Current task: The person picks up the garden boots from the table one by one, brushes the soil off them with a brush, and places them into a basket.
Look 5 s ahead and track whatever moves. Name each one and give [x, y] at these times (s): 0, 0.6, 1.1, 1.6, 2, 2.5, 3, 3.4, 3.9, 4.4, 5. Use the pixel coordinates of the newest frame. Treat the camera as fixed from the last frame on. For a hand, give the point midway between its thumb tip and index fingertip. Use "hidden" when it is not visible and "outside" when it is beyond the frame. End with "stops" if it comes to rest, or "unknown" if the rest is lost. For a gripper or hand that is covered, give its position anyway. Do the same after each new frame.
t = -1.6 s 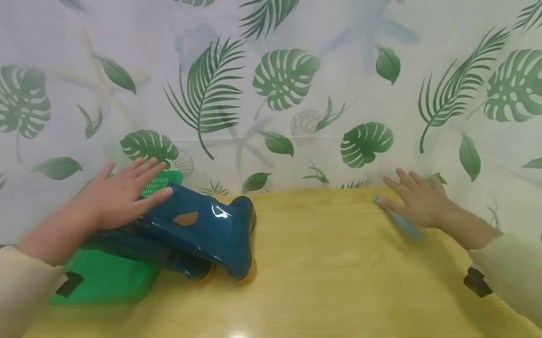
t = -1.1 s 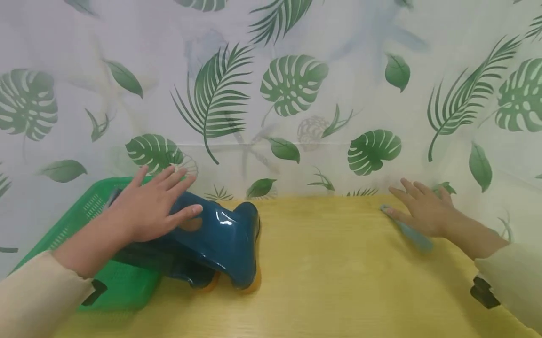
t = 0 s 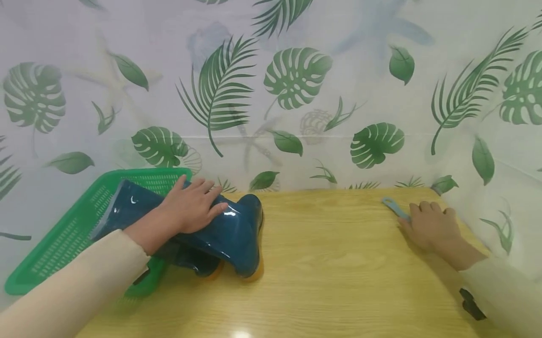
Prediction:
dark blue rubber boot: [212, 231] [215, 232] [219, 228] [234, 218] [263, 227] [268, 220] [275, 234] [282, 253] [271, 258] [272, 260] [276, 271]
light blue scrub brush: [406, 218] [404, 220] [401, 223] [386, 222] [386, 226] [383, 217] [378, 216] [378, 211] [369, 213] stops
left hand: [236, 196] [238, 194] [248, 190] [266, 191] [289, 198] [296, 194] [304, 199] [300, 208] [285, 212] [299, 224] [302, 231]
right hand: [402, 215] [404, 223] [400, 215] [386, 215] [387, 219] [388, 219] [380, 215] [382, 211] [373, 213] stops

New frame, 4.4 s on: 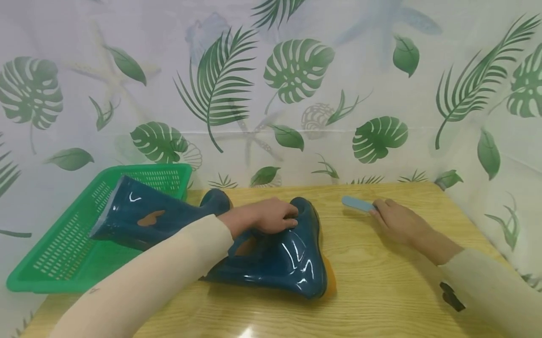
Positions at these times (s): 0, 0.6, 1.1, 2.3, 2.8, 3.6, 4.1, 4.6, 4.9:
dark blue rubber boot: [273, 256] [277, 267] [275, 266] stops
light blue scrub brush: [368, 207] [370, 206] [360, 210] [351, 215] [352, 211] [356, 214] [347, 214] [346, 213] [341, 215]
left hand: [300, 220] [303, 227] [316, 237] stops
right hand: [373, 208] [376, 207] [367, 210] [361, 214] [361, 210] [363, 211] [356, 211] [353, 211] [350, 211]

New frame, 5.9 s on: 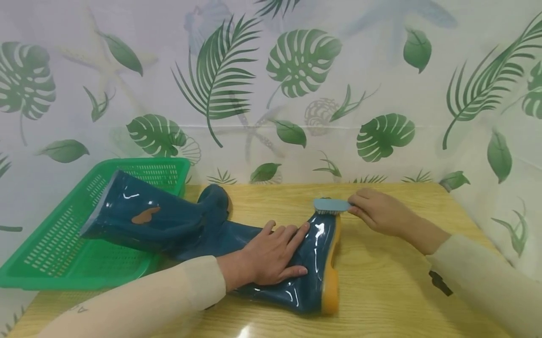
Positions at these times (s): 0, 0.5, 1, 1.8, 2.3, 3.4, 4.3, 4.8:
light blue scrub brush: [343, 206] [343, 205] [350, 201] [348, 203] [350, 200] [347, 197] [344, 195] [341, 195]

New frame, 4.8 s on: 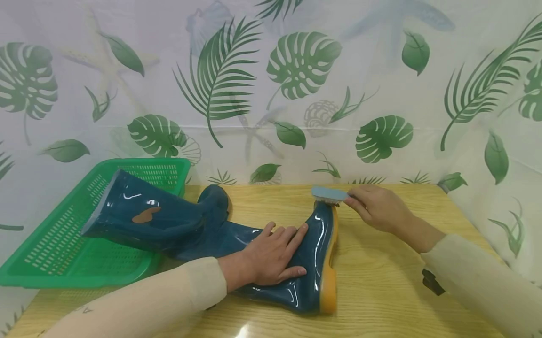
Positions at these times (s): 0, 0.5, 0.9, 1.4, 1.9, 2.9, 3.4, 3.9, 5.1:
left hand: [312, 241] [312, 241] [312, 241] [312, 241] [312, 241] [313, 241] [312, 241] [312, 242] [267, 223]

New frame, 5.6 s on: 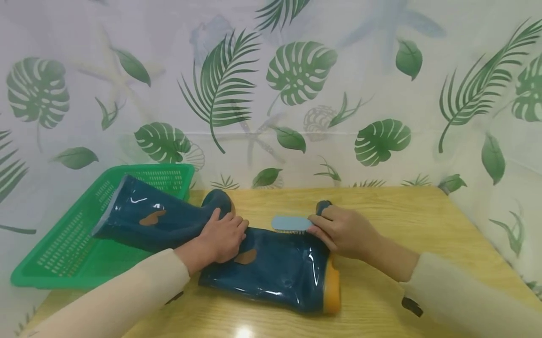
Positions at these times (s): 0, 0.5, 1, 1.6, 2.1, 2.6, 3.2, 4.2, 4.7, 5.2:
dark blue rubber boot: [276, 268] [286, 267] [294, 260] [309, 266] [312, 270] [313, 272] [315, 274] [314, 275] hidden hidden
light blue scrub brush: [302, 224] [309, 232] [320, 230] [325, 234] [317, 241] [318, 248] [314, 257] [312, 262] [311, 265] [312, 257]
left hand: [256, 226] [260, 220] [285, 199] [275, 226] [294, 239] unknown
right hand: [315, 221] [319, 227] [327, 222] [334, 226] [323, 233] [324, 239] [321, 248] stops

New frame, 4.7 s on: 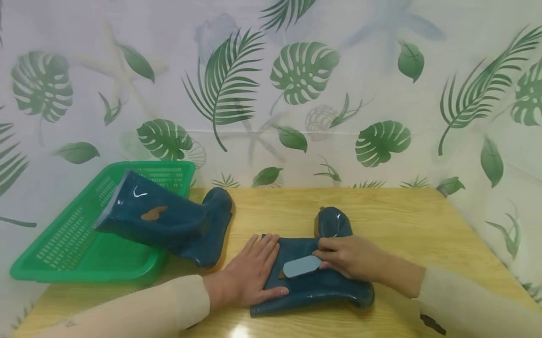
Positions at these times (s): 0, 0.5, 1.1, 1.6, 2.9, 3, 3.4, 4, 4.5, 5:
light blue scrub brush: [312, 264] [313, 255] [311, 268] [310, 261] [309, 231] [306, 239] [310, 236] [301, 261] [298, 244] [316, 209]
right hand: [321, 251] [320, 249] [321, 255] [318, 252] [316, 224] [313, 235] [315, 232] [308, 244] [306, 236] [327, 208]

